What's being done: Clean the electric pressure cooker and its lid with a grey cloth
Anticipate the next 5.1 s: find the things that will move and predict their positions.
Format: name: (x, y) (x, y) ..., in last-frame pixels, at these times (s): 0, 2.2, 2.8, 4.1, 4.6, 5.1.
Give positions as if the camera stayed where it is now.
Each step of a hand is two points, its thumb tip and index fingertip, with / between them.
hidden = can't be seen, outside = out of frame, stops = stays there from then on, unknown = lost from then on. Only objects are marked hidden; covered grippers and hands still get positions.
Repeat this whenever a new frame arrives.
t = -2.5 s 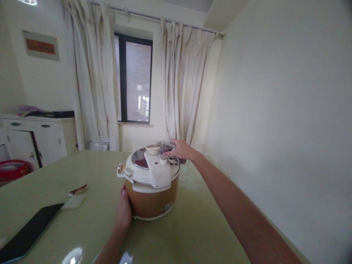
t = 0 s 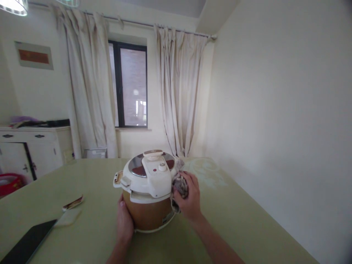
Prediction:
grey patterned cloth: (179, 188) (162, 193) (188, 200) (142, 225) (157, 233) (168, 231)
left hand: (122, 201)/(125, 192) (127, 200)/(135, 191) (127, 197)/(133, 190) unknown
right hand: (176, 187)/(178, 174) (157, 204)/(156, 181) (186, 192)/(186, 189) (127, 240)/(133, 208) (153, 236)/(156, 211) (165, 233)/(165, 211)

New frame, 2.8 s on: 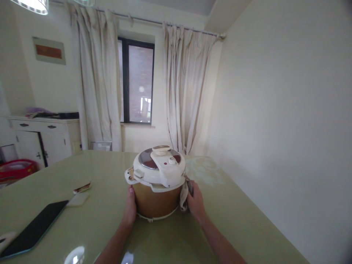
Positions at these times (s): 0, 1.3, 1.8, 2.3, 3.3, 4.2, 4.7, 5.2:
grey patterned cloth: (186, 193) (144, 210) (156, 218) (166, 218) (187, 194) (189, 197) (192, 169) (184, 202)
right hand: (185, 186)/(185, 183) (129, 222)/(136, 194) (153, 221)/(157, 199) (164, 220)/(165, 200) (187, 180)/(184, 181) (193, 183)/(190, 183) (192, 158)/(192, 153) (187, 187)/(186, 184)

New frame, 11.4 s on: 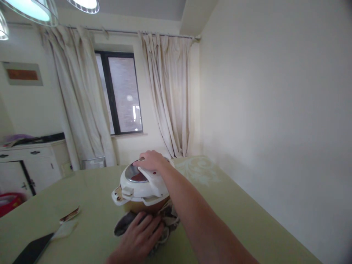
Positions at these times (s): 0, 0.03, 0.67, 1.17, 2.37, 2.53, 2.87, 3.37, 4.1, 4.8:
grey patterned cloth: (147, 222) (147, 223) (124, 206) (109, 193) (116, 225) (116, 226) (129, 235) (156, 216) (146, 198) (136, 179)
right hand: (130, 165)/(138, 163) (130, 165)/(138, 163) (130, 164)/(138, 162) (131, 164)/(139, 162) (136, 162)/(139, 162) (136, 162)/(139, 162) (136, 163)/(140, 162) (134, 164)/(138, 162) (134, 155)/(139, 158) (138, 151)/(138, 155)

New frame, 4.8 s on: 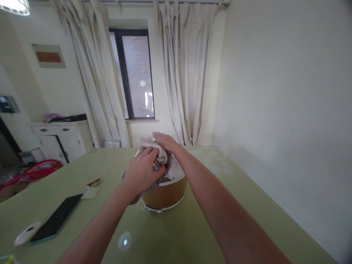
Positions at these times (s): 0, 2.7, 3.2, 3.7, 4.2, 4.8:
grey patterned cloth: (150, 160) (129, 191) (131, 187) (132, 156) (135, 170) (154, 178)
left hand: (160, 164)/(158, 159) (133, 163)/(137, 168) (130, 165)/(134, 168) (140, 141)/(137, 148) (168, 166)/(166, 163) (186, 189)/(185, 183)

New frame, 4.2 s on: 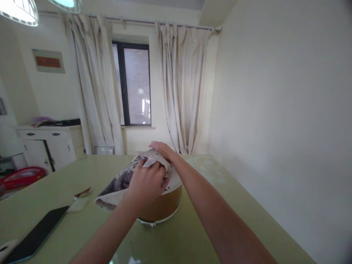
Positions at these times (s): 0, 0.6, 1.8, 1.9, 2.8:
grey patterned cloth: (130, 178) (148, 187) (161, 221) (158, 224) (126, 207)
left hand: (164, 175)/(162, 171) (180, 199)/(180, 192) (182, 242)/(176, 230) (180, 245)/(175, 233) (126, 185)/(126, 181)

